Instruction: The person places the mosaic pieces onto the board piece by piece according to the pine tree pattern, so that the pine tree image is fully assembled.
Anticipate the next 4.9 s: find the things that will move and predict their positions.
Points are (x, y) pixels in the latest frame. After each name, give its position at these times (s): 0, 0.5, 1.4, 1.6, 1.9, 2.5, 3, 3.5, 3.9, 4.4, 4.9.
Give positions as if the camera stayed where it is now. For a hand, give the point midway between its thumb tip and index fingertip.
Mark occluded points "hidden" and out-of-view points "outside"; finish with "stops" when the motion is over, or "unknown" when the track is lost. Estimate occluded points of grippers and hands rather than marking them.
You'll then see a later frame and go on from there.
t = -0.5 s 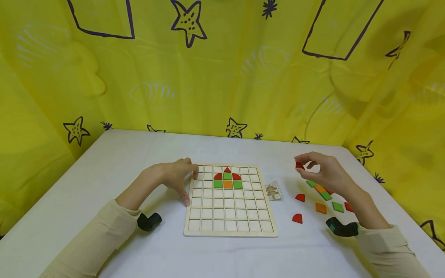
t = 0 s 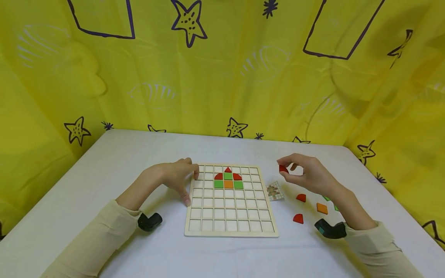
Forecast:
red quarter-circle mosaic piece: (283, 169) (263, 177) (247, 184) stops
red quarter-circle mosaic piece: (302, 198) (302, 198) (302, 198) (302, 198) (302, 198) (302, 198) (302, 198) (302, 198) (301, 198) (301, 198) (295, 191)
right hand: (284, 172) (263, 178) (246, 186) (246, 187) (251, 184) (275, 183) (295, 190) (306, 200) (307, 201) (305, 201) (300, 196)

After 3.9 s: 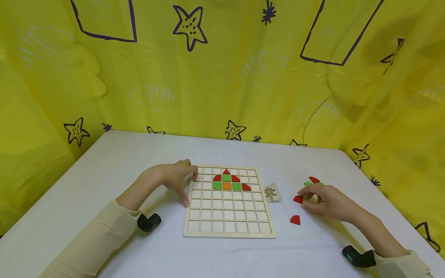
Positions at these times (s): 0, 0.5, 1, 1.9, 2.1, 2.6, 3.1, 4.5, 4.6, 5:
red quarter-circle mosaic piece: (298, 199) (298, 199) (292, 193) (269, 182) (265, 181) (255, 179) (241, 176) (211, 183) (211, 184) (207, 186)
right hand: (304, 202) (302, 202) (297, 197) (274, 186) (271, 184) (260, 182) (246, 179) (215, 186) (214, 186) (211, 188)

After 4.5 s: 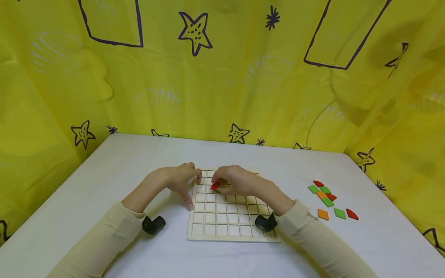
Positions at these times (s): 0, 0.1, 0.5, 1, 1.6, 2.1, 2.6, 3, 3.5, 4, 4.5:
right hand: (219, 189) (218, 189) (214, 191) (218, 188) (245, 186) (263, 183) (285, 181) (296, 176) (308, 179) (314, 187) (316, 190)

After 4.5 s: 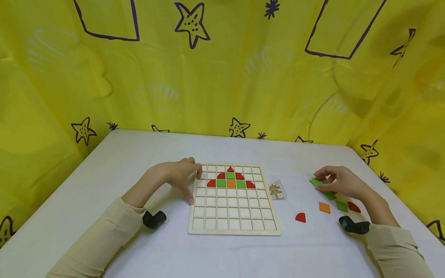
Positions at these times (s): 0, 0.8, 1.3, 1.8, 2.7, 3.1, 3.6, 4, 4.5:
green square mosaic piece: (316, 182) (314, 181) (309, 177) (298, 175) (273, 178) (263, 181) (250, 185) (240, 189) (235, 192)
right hand: (318, 184) (315, 183) (311, 179) (301, 178) (275, 181) (265, 183) (252, 189) (242, 192) (235, 195)

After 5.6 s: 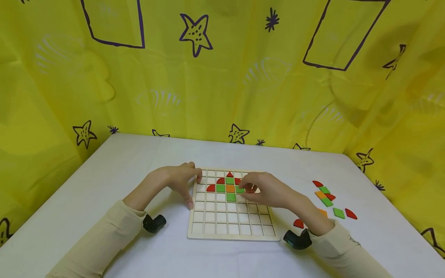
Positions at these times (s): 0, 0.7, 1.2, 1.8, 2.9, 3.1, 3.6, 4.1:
right hand: (245, 196) (271, 188) (287, 191) (312, 187) (334, 200) (334, 201) (330, 200) (325, 199)

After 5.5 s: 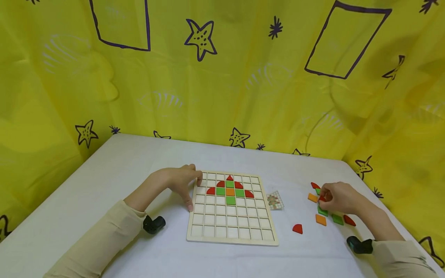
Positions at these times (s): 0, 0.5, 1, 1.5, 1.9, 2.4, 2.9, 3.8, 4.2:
red quarter-circle mosaic piece: (323, 198) (314, 191) (299, 190) (285, 190) (273, 190) (256, 197) (246, 199) (241, 200) (241, 201)
right hand: (324, 204) (317, 197) (303, 195) (289, 195) (277, 195) (259, 202) (249, 204) (243, 205) (254, 206)

